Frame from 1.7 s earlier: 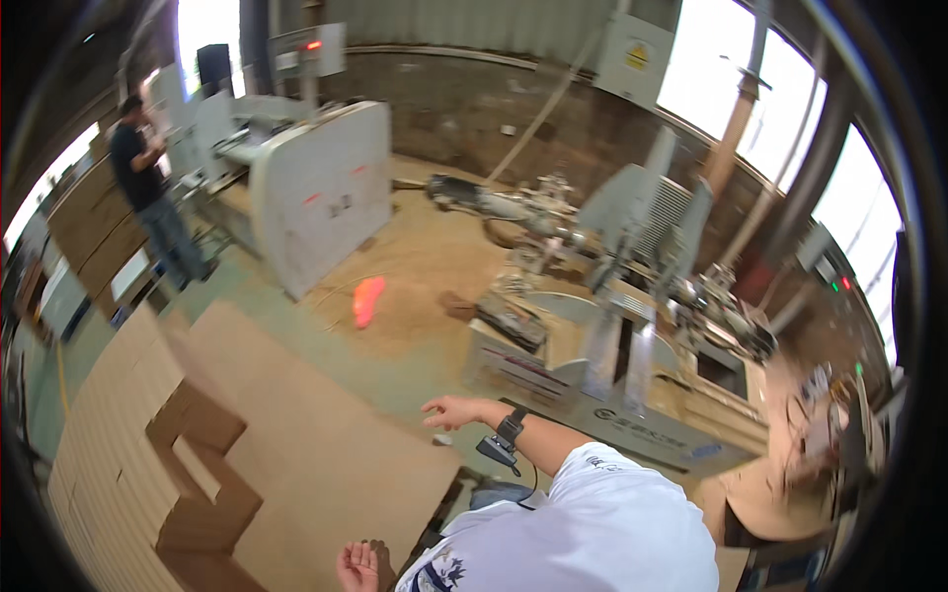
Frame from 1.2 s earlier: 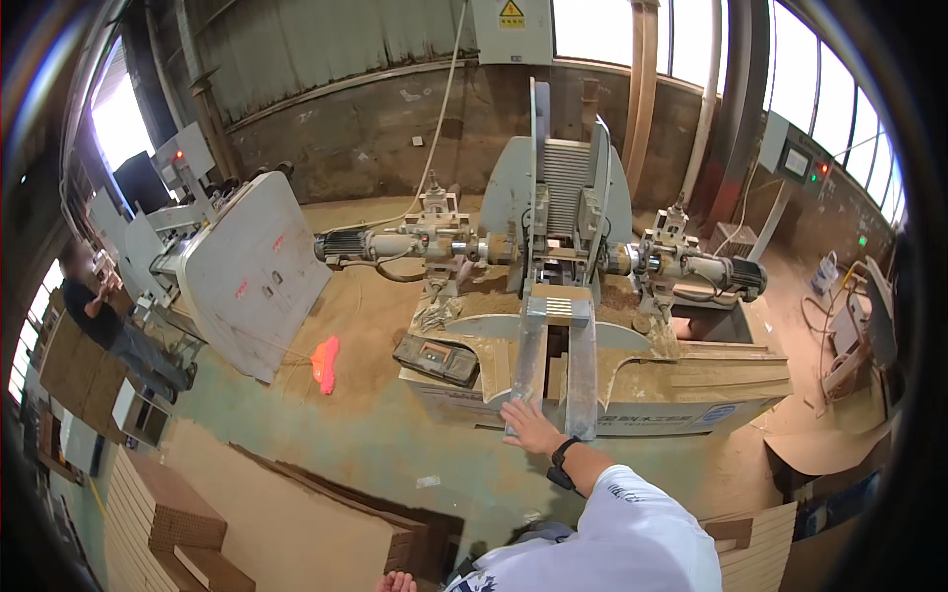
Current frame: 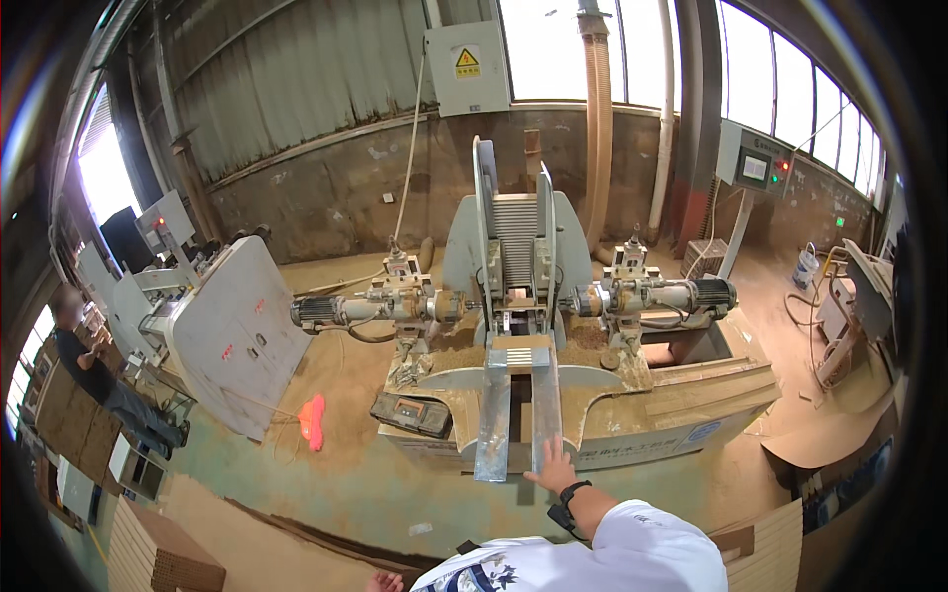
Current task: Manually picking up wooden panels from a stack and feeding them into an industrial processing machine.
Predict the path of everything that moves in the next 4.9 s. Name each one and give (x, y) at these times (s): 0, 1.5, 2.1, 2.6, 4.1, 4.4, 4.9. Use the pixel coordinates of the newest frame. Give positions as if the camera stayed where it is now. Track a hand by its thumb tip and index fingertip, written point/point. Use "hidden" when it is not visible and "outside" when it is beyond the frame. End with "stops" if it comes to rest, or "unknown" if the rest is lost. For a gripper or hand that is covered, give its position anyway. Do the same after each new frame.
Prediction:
left hand: (383, 566)/(393, 568) outside stops

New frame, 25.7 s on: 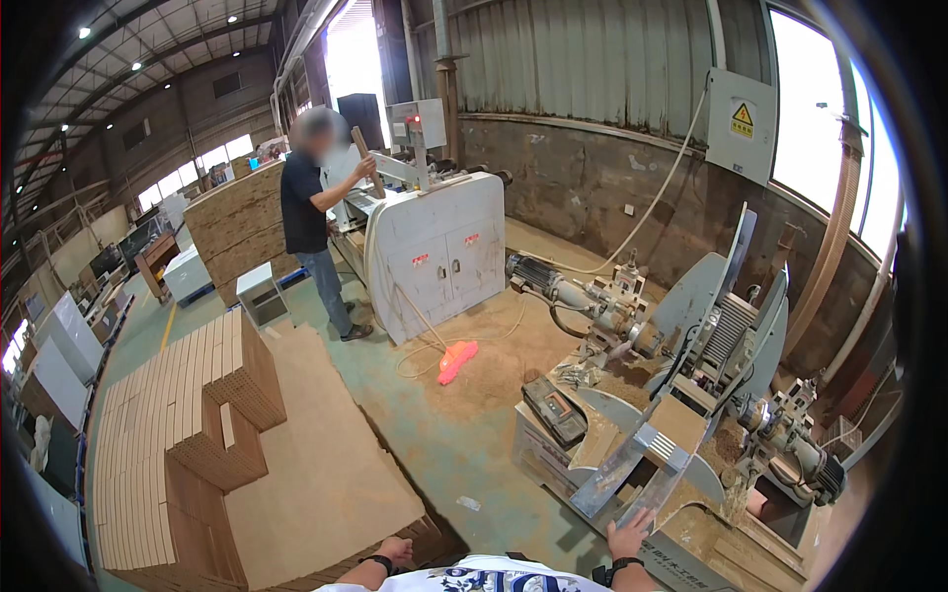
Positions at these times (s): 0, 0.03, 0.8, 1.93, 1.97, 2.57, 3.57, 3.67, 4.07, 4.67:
left hand: (412, 542)/(412, 548) (412, 542)/(412, 548) (412, 542)/(412, 548) (411, 543)/(410, 549) (411, 543)/(410, 548) (412, 544)/(412, 548) (401, 556)/(393, 550) (399, 556)/(392, 548) (401, 547)/(395, 546) (414, 541)/(409, 546)

